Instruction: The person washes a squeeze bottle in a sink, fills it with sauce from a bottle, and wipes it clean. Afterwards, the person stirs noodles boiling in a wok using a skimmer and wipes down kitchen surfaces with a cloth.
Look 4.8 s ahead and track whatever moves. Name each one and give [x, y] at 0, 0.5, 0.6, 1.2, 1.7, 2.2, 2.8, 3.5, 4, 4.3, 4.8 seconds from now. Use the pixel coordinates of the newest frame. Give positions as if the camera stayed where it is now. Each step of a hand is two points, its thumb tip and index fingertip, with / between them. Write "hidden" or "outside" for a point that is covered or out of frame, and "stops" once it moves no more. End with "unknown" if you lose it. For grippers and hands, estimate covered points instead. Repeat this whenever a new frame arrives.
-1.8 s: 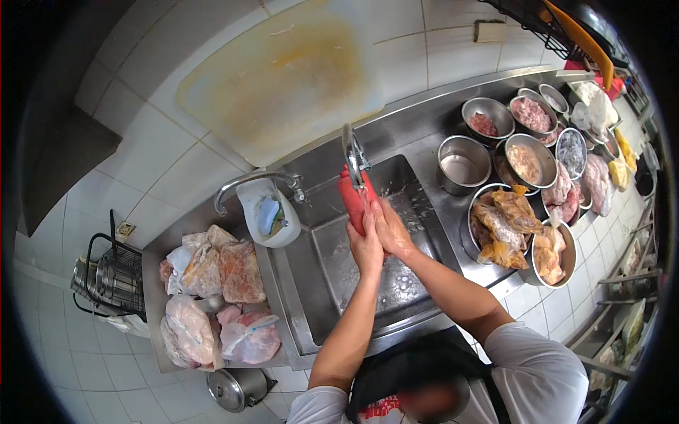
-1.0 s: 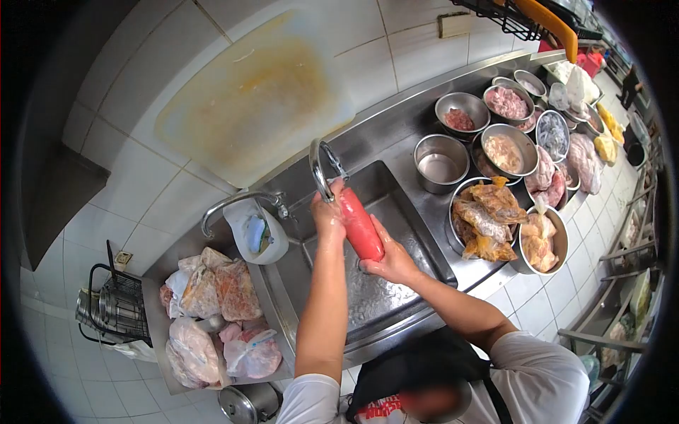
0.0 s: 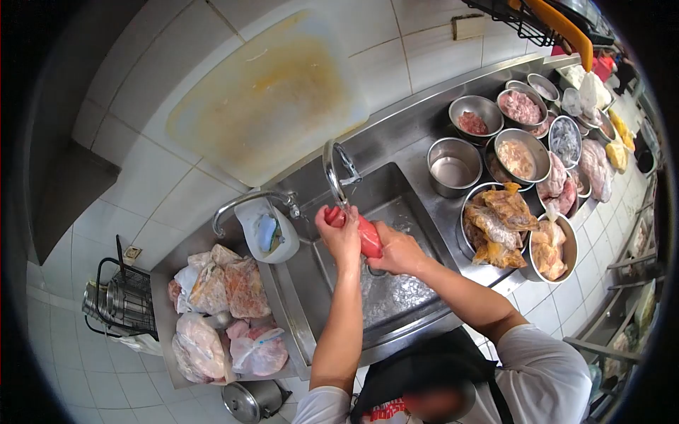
red squeeze bottle: [361, 233] [365, 244] [368, 240] [368, 208] [373, 194] [339, 234] [316, 260] [387, 278] outside hidden hidden
small red bottle cap: [332, 216] [344, 241] [352, 234] [372, 162] [372, 148] [297, 210] [291, 255] [394, 269] outside hidden hidden
left hand: [347, 209]/[335, 204] [356, 219]/[365, 228] [359, 212]/[371, 220] [345, 235]/[364, 222] [356, 214]/[354, 219] [338, 231]/[330, 219] [329, 268]/[315, 251] [392, 303]/[385, 270] [487, 389]/[508, 359] [517, 389]/[535, 372] [449, 334]/[445, 324]
right hand: [370, 263]/[375, 227] [379, 259]/[375, 224] [375, 258]/[374, 223] [375, 202]/[369, 195] [371, 205]/[376, 191] [361, 224]/[350, 227] [347, 203]/[342, 208] [386, 304]/[401, 255] outside unknown

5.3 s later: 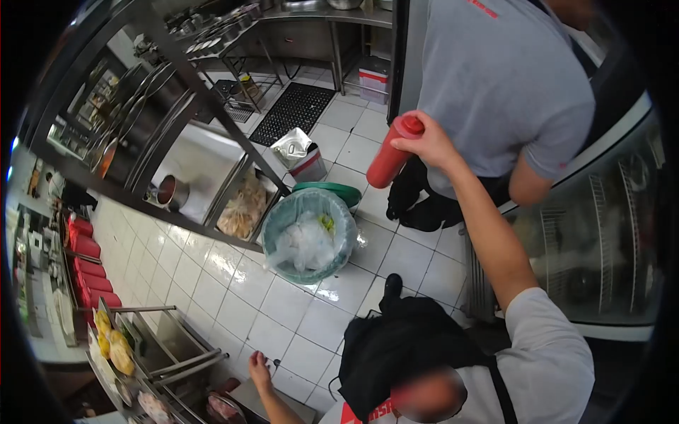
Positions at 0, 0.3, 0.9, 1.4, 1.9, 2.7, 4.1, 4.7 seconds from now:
red squeeze bottle: [393, 153] [368, 96] [346, 36] [329, 49] [283, 61] [224, 56] [137, 93] [123, 104]
small red bottle cap: [412, 124] [384, 66] [347, 14] [327, 34] [277, 48] [220, 44] [130, 86] [118, 98]
left hand: [264, 355]/[266, 355] [330, 366]/[327, 366] [266, 252]/[264, 257] [296, 198]/[289, 211] [315, 187]/[313, 198] [235, 52]/[222, 58] [141, 87]/[133, 94] [125, 99]/[120, 105]
right hand: [394, 141]/[402, 120] [369, 80]/[382, 71] [340, 27]/[353, 20] [325, 45]/[331, 38] [281, 60]/[280, 55] [225, 48]/[219, 50] [132, 106]/[127, 109] [129, 101]/[127, 103]

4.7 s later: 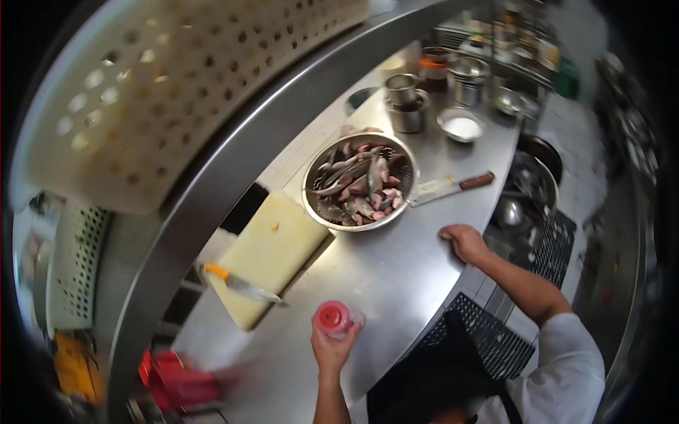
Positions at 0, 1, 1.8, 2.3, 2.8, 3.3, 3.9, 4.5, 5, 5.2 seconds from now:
red squeeze bottle: [336, 320] [345, 300] [345, 300] [345, 300] [345, 300] [345, 300] [345, 300] [338, 299] [348, 315] [339, 324]
small red bottle cap: [330, 316] [334, 299] [334, 299] [334, 299] [334, 299] [334, 299] [334, 299] [331, 298] hidden hidden
yellow cloth: [448, 237] outside hidden hidden outside outside [460, 201] [462, 206] stops
left hand: [358, 324]/[330, 311] outside unknown
right hand: [451, 237]/[442, 231] outside outside outside outside outside [476, 228]/[467, 207] [338, 307]/[335, 288] [332, 339]/[325, 326] [334, 350]/[324, 339]

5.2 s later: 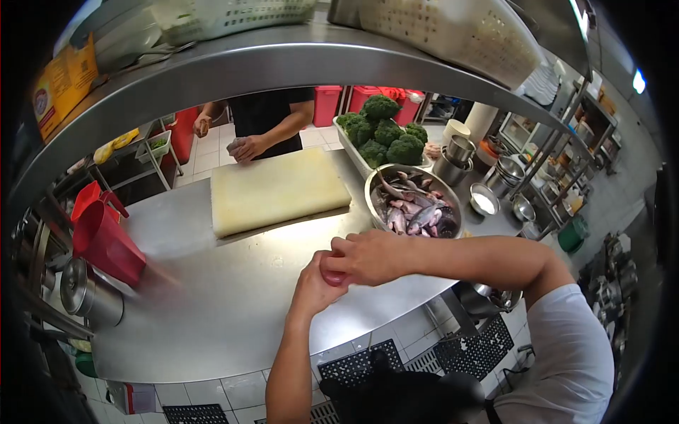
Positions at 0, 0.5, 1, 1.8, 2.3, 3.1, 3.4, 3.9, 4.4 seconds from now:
small red bottle cap: hidden hidden [337, 225] [378, 285] stops
dark sauce bottle with gold cap: hidden hidden hidden hidden hidden [316, 369] [321, 400] [423, 364] [420, 284]
left hand: [346, 281]/[333, 257] [354, 282]/[321, 257] [367, 360]/[354, 359] [324, 325]/[313, 323] [315, 330]/[306, 327] [314, 357]/[308, 359] [321, 397]/[320, 402] [409, 359]/[409, 364] [423, 271]/[408, 270]
right hand: [341, 280]/[337, 265] [341, 274]/[331, 269] [341, 234]/[319, 232] [395, 317]/[396, 296] [391, 379]/[387, 371] [327, 369]/[322, 353] [338, 405]/[321, 382] [436, 375]/[428, 371] [404, 332]/[399, 313]

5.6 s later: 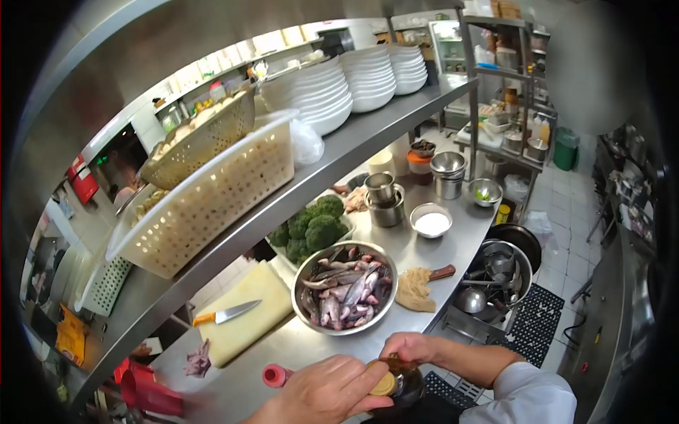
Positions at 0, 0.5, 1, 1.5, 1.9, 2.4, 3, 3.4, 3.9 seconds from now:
dark sauce bottle with gold cap: [398, 384] [361, 385] [319, 378] [289, 389] [295, 389] [294, 386] stops
left hand: [387, 402]/[386, 364] [338, 364]/[339, 362] [260, 368]/[263, 360] [249, 371]/[251, 360] [252, 369]/[258, 363] stops
right hand: [402, 357]/[380, 373] [368, 357]/[366, 373] [313, 365]/[328, 371] [294, 373]/[312, 377] [294, 376]/[316, 378] [285, 375]/[311, 374] [281, 374]/[308, 372] stops

